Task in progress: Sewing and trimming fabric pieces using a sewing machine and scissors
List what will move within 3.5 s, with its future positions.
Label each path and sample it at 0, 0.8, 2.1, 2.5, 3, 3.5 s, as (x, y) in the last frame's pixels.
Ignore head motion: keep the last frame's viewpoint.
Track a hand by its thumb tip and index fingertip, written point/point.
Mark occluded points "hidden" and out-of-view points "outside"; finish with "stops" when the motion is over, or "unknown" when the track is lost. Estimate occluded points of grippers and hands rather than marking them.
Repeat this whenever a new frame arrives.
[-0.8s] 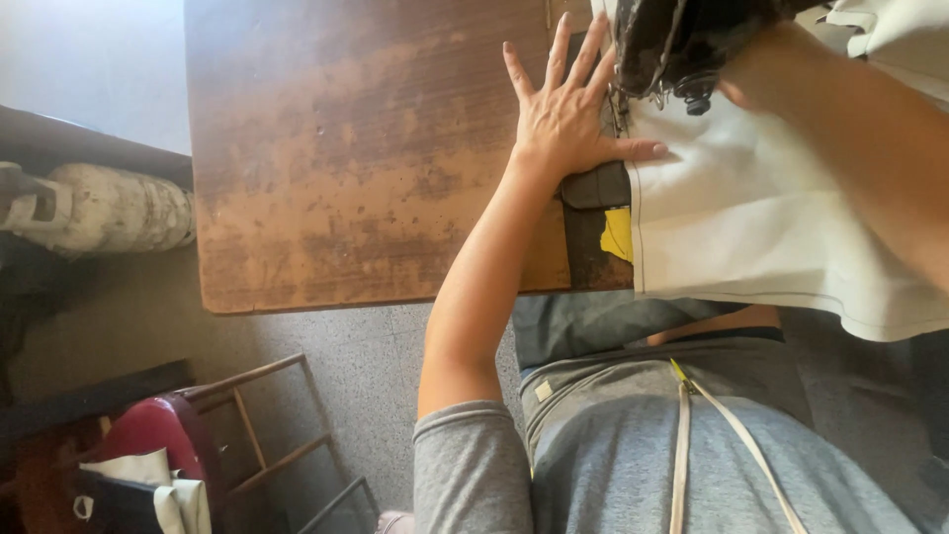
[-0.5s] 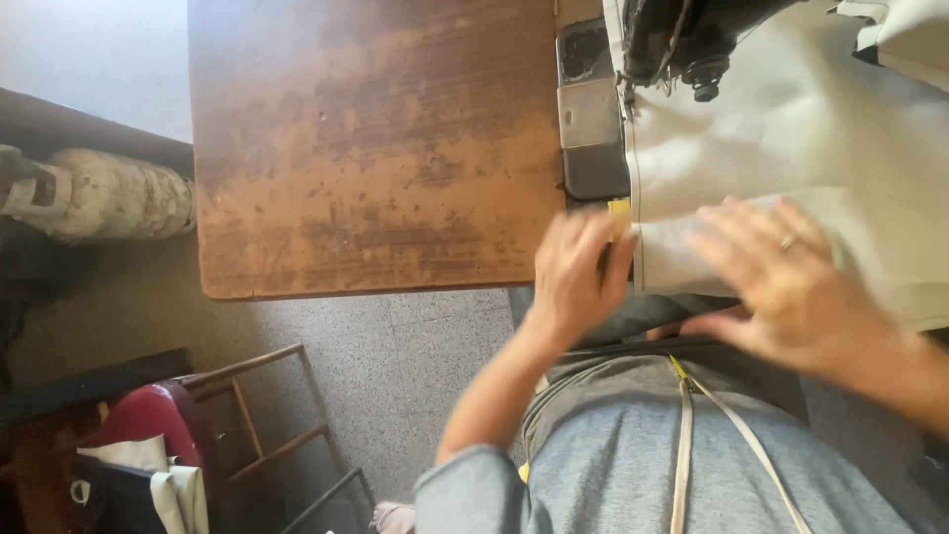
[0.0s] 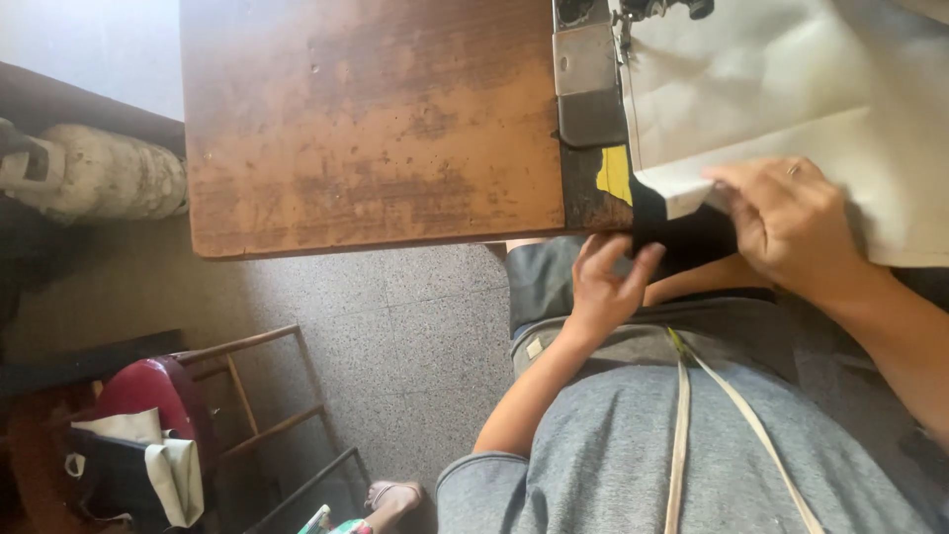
white fabric panel with black underside: (771, 104) (776, 114) (759, 130) (762, 133) (766, 121) (760, 118)
left hand: (655, 248)/(636, 259) (671, 274)/(663, 293) (635, 271)/(618, 298) (633, 236)/(648, 221) (624, 227)/(652, 221) (648, 211)/(662, 212)
right hand: (717, 194)/(710, 172) (724, 229)/(671, 210) (674, 243)/(647, 228) (660, 248)/(650, 235) (717, 221)/(726, 185) (823, 127)/(840, 70)

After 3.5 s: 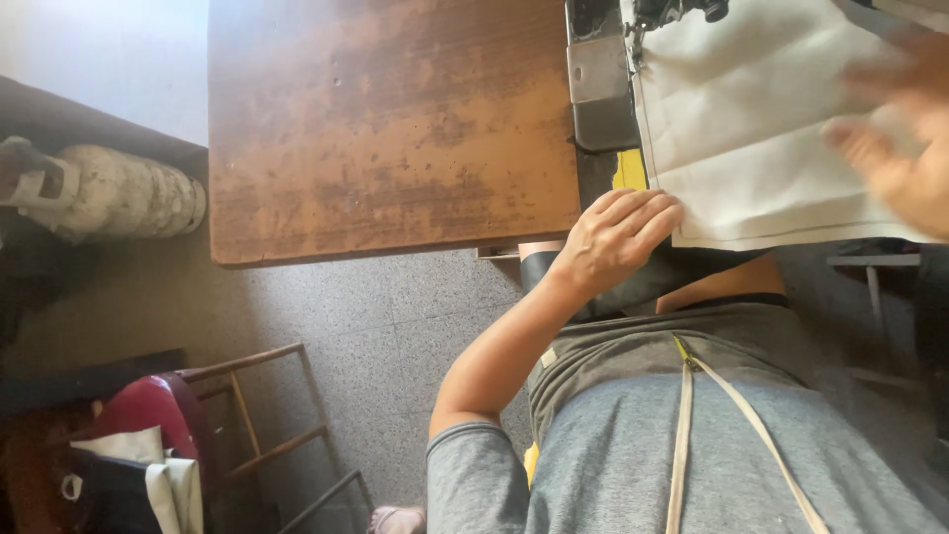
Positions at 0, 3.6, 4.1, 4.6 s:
white fabric panel with black underside: (771, 119) (778, 108) (765, 114) (748, 136)
left hand: (665, 211)/(678, 212) (686, 208)/(689, 212) stops

